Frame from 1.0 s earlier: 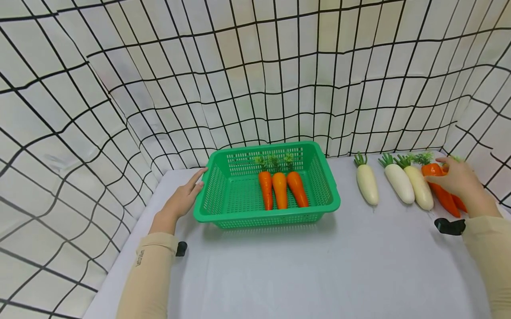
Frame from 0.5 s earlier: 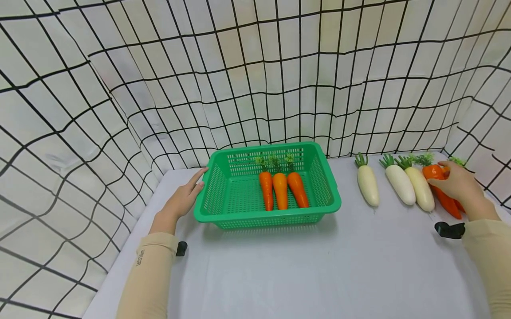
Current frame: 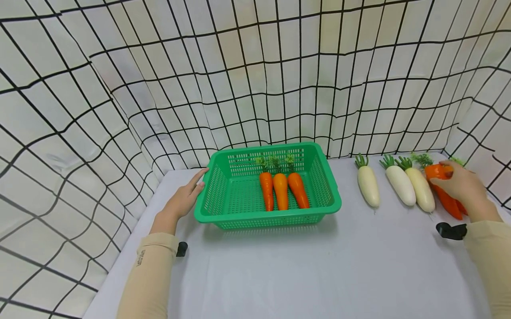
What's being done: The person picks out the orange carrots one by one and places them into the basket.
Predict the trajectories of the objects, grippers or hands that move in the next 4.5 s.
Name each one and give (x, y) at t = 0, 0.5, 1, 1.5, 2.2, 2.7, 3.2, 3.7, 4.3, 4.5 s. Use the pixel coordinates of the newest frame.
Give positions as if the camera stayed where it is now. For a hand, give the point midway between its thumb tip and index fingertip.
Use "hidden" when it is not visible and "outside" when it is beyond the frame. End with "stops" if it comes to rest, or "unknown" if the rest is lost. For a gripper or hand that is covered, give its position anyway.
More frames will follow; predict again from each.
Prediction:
orange carrot with leafy top: (441, 185) (440, 179) (428, 166) (402, 158) (356, 156) (331, 157) (303, 155) (279, 155) (265, 154) (260, 156)

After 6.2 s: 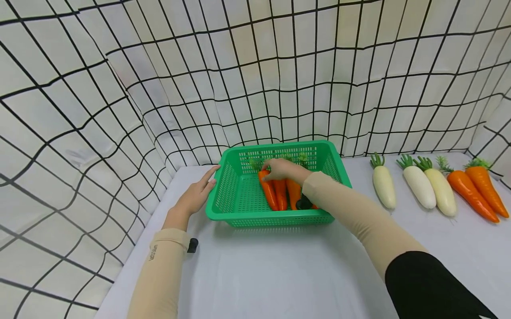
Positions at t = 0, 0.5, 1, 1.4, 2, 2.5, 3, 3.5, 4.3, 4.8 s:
right hand: (253, 175) (254, 175) (257, 162) (269, 157) (320, 151) (381, 154) (432, 157) (452, 173) (452, 182) unknown

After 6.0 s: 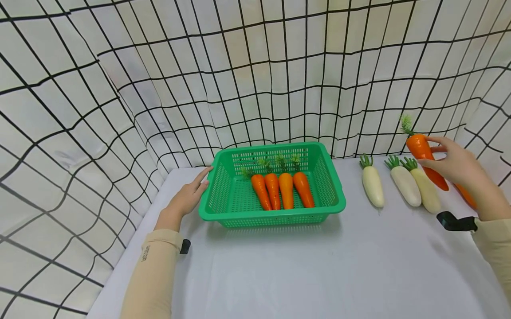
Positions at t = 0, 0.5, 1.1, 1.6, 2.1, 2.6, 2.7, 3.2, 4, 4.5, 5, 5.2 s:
orange carrot with leafy top: (426, 160) (391, 157) (346, 151) (314, 152) (298, 147) (279, 155) (277, 157) (261, 165) (249, 175) (248, 184) (244, 194) (245, 194)
right hand: (412, 147) (375, 146) (332, 141) (302, 142) (286, 137) (265, 142) (262, 144) (245, 152) (232, 163) (234, 171) (240, 181) (240, 178)

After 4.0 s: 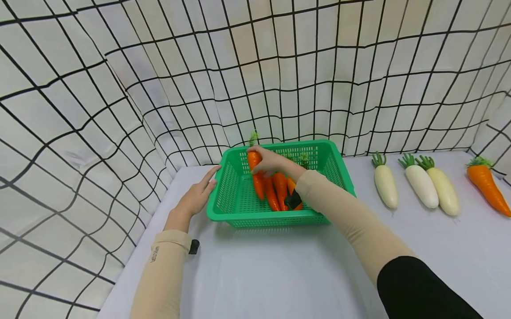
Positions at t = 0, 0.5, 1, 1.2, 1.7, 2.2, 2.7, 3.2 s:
orange carrot with leafy top: (257, 175) (256, 184) (251, 193) stops
right hand: (240, 162) (242, 170) (248, 180) (248, 177) (260, 159) (286, 139) (343, 132) (404, 137)

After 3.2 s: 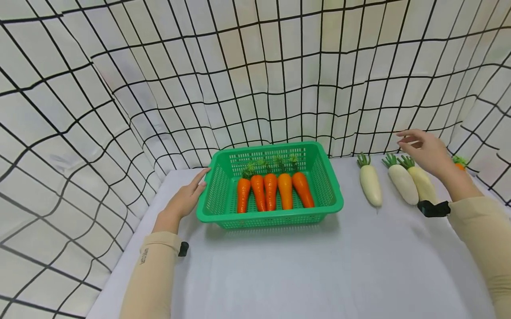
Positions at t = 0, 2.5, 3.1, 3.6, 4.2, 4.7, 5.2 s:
light orange carrot with short leaves: (461, 168) hidden (440, 157) (409, 146) (363, 143) (330, 138) (297, 139)

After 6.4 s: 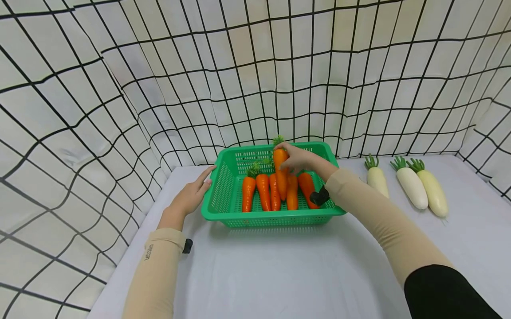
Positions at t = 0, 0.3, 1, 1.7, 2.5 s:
light orange carrot with short leaves: (281, 172) (284, 178) (285, 183) (283, 188) (283, 190)
right hand: (267, 158) (269, 164) (272, 169) (272, 174) (275, 173)

